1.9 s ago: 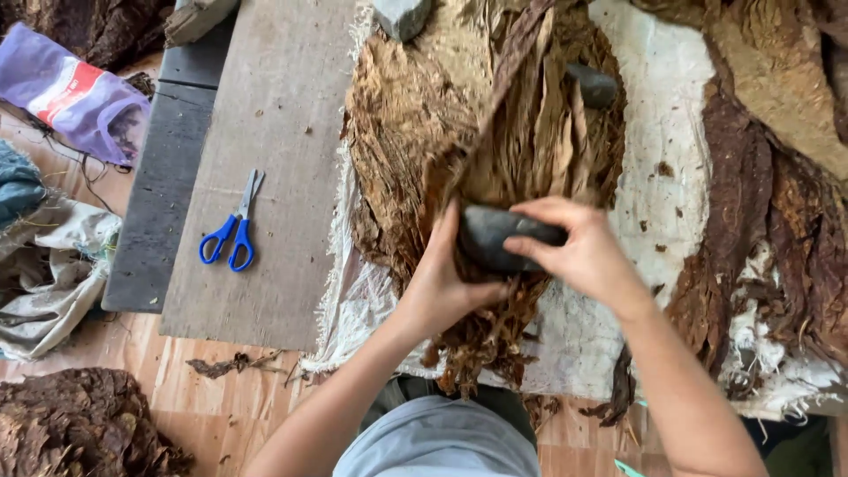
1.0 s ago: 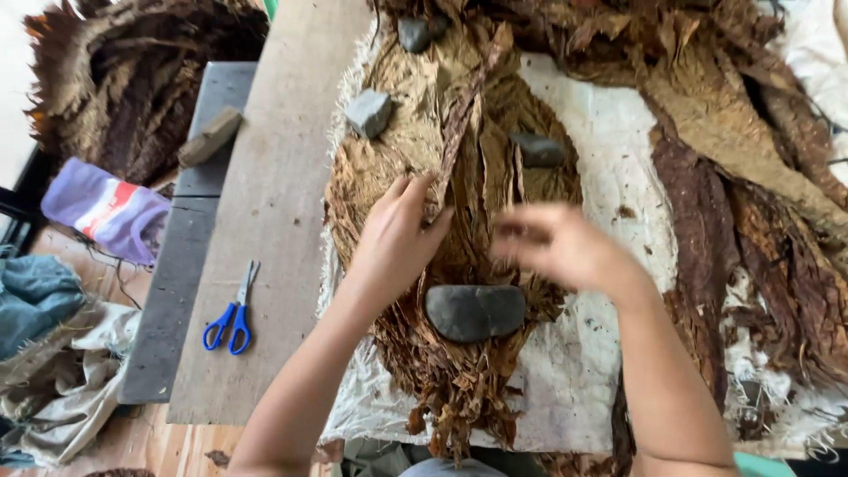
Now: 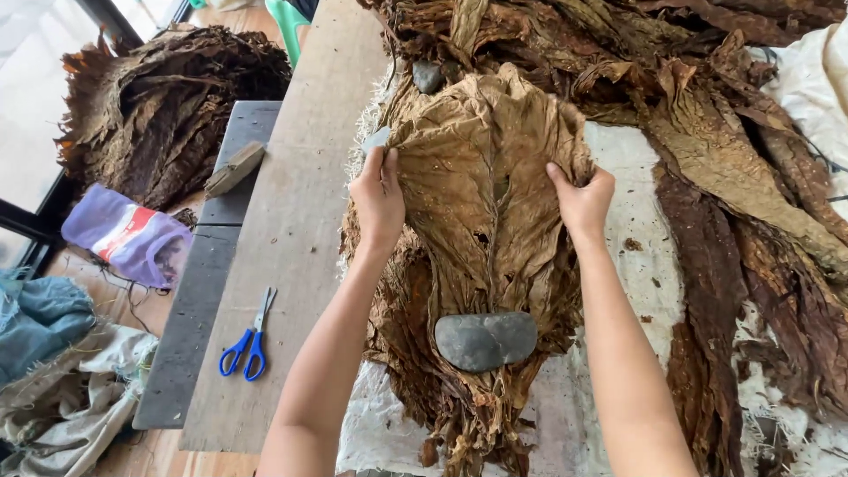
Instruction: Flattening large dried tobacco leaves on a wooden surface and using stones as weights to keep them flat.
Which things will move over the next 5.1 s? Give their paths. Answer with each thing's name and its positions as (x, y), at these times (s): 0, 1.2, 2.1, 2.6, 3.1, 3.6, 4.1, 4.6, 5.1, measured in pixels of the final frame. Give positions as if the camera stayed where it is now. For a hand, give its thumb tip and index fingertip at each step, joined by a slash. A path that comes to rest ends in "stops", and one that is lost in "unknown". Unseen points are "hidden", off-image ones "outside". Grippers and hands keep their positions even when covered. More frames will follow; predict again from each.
angular light gray stone: (376, 139) (376, 139) (376, 139) (376, 139) (376, 155) (366, 91) (397, 211) (404, 203) (404, 203)
broad tan tobacco leaf: (488, 205) (468, 203) (466, 202) (462, 200) (459, 219) (441, 212) (463, 209) (487, 212) (488, 203)
left hand: (389, 152)/(397, 159) (459, 172)/(401, 129) (415, 191)/(435, 190) (410, 225)/(411, 173) (402, 232)/(401, 180) (397, 229)/(397, 179) (399, 236)/(384, 173) (411, 196)/(412, 148) (518, 175)/(525, 164)
right hand: (547, 167)/(560, 167) (447, 207)/(448, 184) (438, 199)/(446, 176) (428, 248)/(428, 222) (374, 150)/(372, 130) (353, 129)/(379, 90) (400, 249)/(393, 184) (554, 163)/(562, 155) (514, 202)/(526, 210)

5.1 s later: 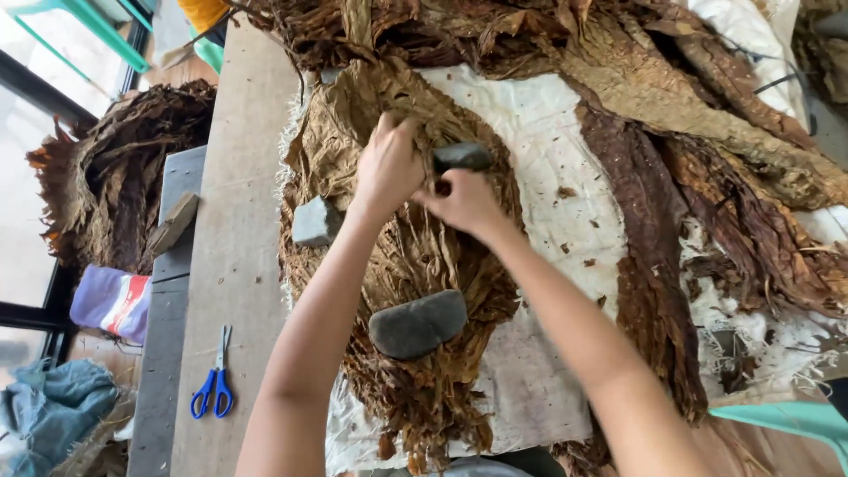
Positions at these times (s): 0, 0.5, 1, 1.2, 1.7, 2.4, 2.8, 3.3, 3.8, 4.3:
small oblong dark stone: (461, 158) (480, 108) (434, 223) (439, 220) (437, 215) (512, 231) (516, 218) stops
rough gray stone: (330, 76) (330, 76) (330, 76) (330, 76) (330, 76) (330, 76) (330, 76) (330, 76) (331, 71) (232, 129)
broad tan tobacco leaf: (398, 199) (406, 197) (391, 194) (393, 187) (404, 193) (415, 206) (414, 208) (418, 235) (419, 232) (408, 229)
left hand: (420, 163)/(426, 150) (484, 134)/(471, 117) (428, 248)/(450, 206) (431, 245)/(453, 203) (436, 249)/(456, 196) (502, 246)/(525, 214) (415, 149)/(397, 140) (338, 83)/(328, 77) (332, 91)/(319, 67) (250, 136)/(229, 117)
right hand: (414, 193)/(437, 196) (486, 192)/(496, 192) (468, 190)/(484, 186) (473, 215)/(488, 215) (520, 181)/(530, 190) (529, 228)/(538, 240) (436, 67)/(447, 91) (342, 181)/(354, 178) (336, 174)/(366, 177) (324, 141)/(336, 145)

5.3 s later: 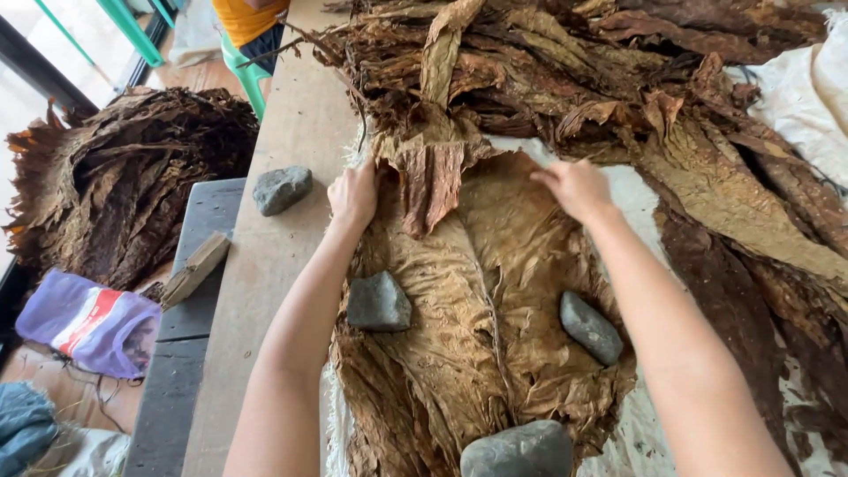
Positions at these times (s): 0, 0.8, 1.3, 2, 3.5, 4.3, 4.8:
rough gray stone: (282, 189) (282, 189) (285, 184) (428, 136) (420, 142) stops
broad tan tobacco leaf: (488, 298) (479, 262) (478, 276) (491, 287) stops
left hand: (378, 168)/(374, 157) (398, 77)/(373, 65) (295, 200)/(268, 167) (427, 151)/(425, 122) (521, 251)/(493, 219) (503, 274)/(489, 242) (470, 257)/(442, 228)
right hand: (529, 173)/(544, 174) (483, 43)/(497, 13) (395, 201)/(418, 165) (536, 161)/(537, 158) (552, 314)/(542, 275) (655, 306)/(673, 284) (463, 249)/(452, 222)

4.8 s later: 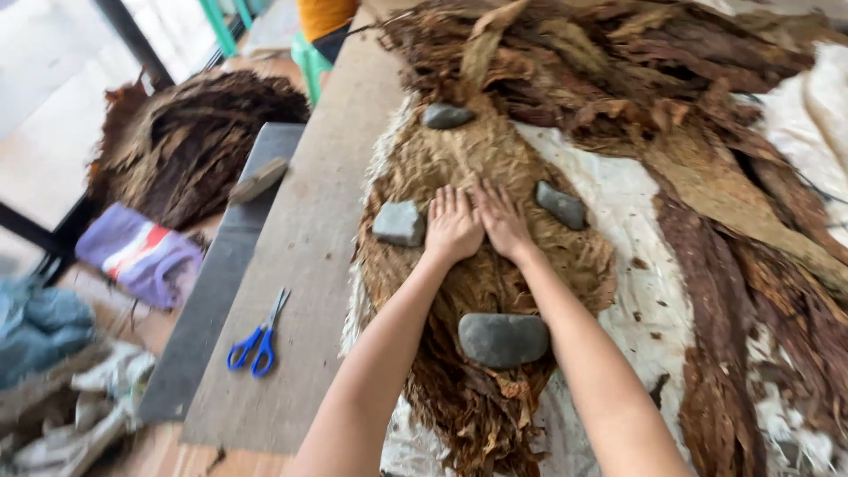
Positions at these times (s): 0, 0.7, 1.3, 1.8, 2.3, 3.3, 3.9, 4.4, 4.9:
left hand: (483, 212)/(463, 190) (498, 209)/(475, 187) (506, 225)/(494, 198) (507, 281)/(503, 243) (477, 347)/(444, 290) (398, 255)/(377, 239) (408, 293)/(416, 269) (387, 313)/(393, 287) (449, 297)/(422, 296)
right hand: (478, 202)/(472, 183) (490, 191)/(482, 178) (495, 204)/(497, 189) (507, 228)/(503, 205) (519, 249)/(527, 224) (439, 406)/(448, 366) (439, 358)/(439, 359) (508, 377)/(501, 314) (505, 380)/(497, 314)

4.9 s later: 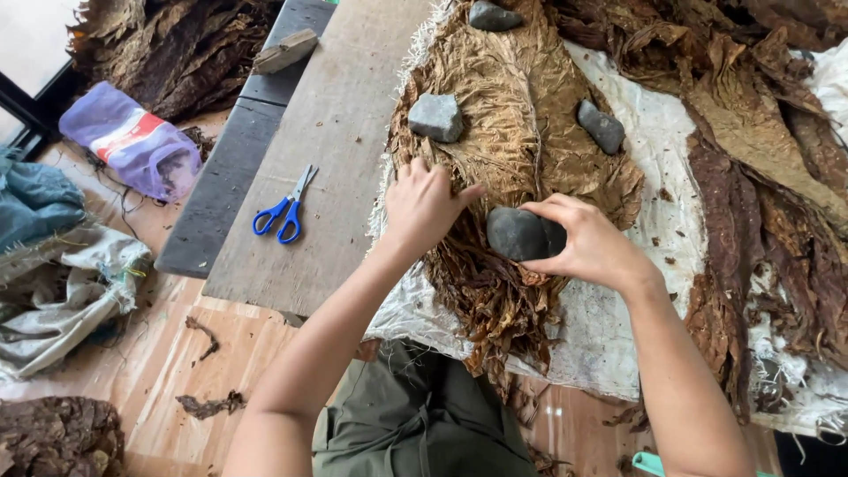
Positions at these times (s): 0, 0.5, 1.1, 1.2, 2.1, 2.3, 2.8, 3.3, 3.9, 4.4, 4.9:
large oval dark stone: (526, 235) (562, 201) (484, 243) stops
broad tan tobacco leaf: (522, 133) (528, 133) (544, 136) (534, 149) stops
dark brown tobacco leaf: (729, 212) (729, 212) (729, 212) (729, 212) (729, 212) (729, 212) (735, 242) (736, 252) (746, 264) (716, 248) hidden
narrow orange-brown tobacco leaf: hidden hidden hidden hidden (728, 344) (728, 344) (728, 344) (716, 337) (726, 298) (657, 305) (682, 323)
long reddish-brown tobacco leaf: hidden hidden hidden hidden hidden hidden hidden hidden (694, 299) (657, 320) (564, 374)
left hand: (477, 193)/(446, 194) (474, 223)/(472, 192) (434, 256)/(455, 213) (422, 236)/(442, 204) (590, 237)/(590, 197) (569, 261)/(572, 221) (577, 264)/(575, 222) (628, 243)/(645, 228) (710, 247)/(640, 225) (631, 254)/(627, 235) (663, 292)/(661, 249)
right hand: (524, 275)/(524, 215) (543, 244)/(558, 185) (478, 266)/(478, 220) (522, 219)/(515, 193) (608, 257)/(624, 238) (601, 218)/(640, 199) (688, 267)/(726, 257) (704, 285)/(739, 282) (680, 280)/(696, 250) (755, 290)/(717, 299) (691, 283)/(652, 270)

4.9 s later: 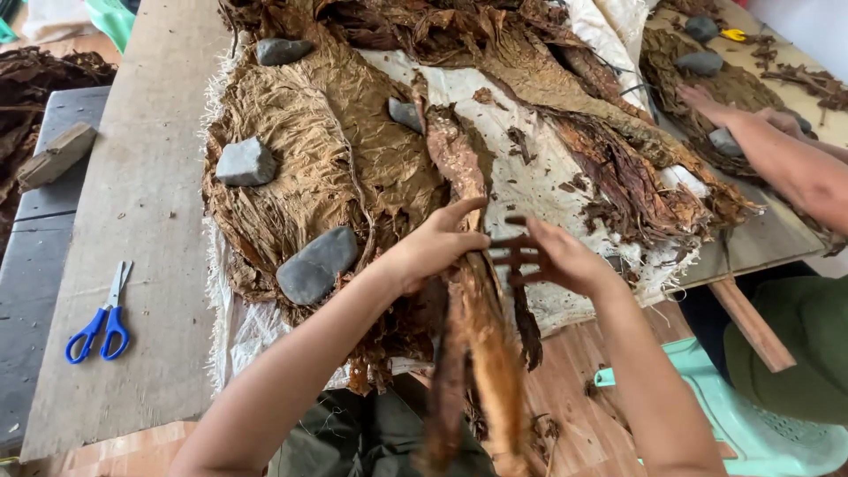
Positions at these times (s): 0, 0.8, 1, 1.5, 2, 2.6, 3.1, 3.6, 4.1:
narrow orange-brown tobacco leaf: (477, 272) (465, 284) (473, 290) (423, 259) (273, 207) (271, 172) (313, 147) (294, 161) (301, 161)
long reddish-brown tobacco leaf: (450, 351) (465, 303) (465, 318) (517, 214) (528, 170) stops
left hand: (489, 243)/(484, 205) (467, 206)/(416, 180) (457, 202)/(419, 164) (367, 145)/(339, 117) (264, 79)/(224, 48) (294, 106)/(275, 76) (316, 111)/(282, 77) (318, 104)/(302, 91) (278, 105)/(284, 49)
right hand: (521, 223)/(499, 223) (454, 240)/(446, 220) (512, 196)/(528, 193) (533, 155)/(552, 133) (416, 144)/(421, 110) (325, 101)/(327, 95) (342, 84)/(344, 85) (305, 83)/(292, 98) (308, 126)/(328, 112)

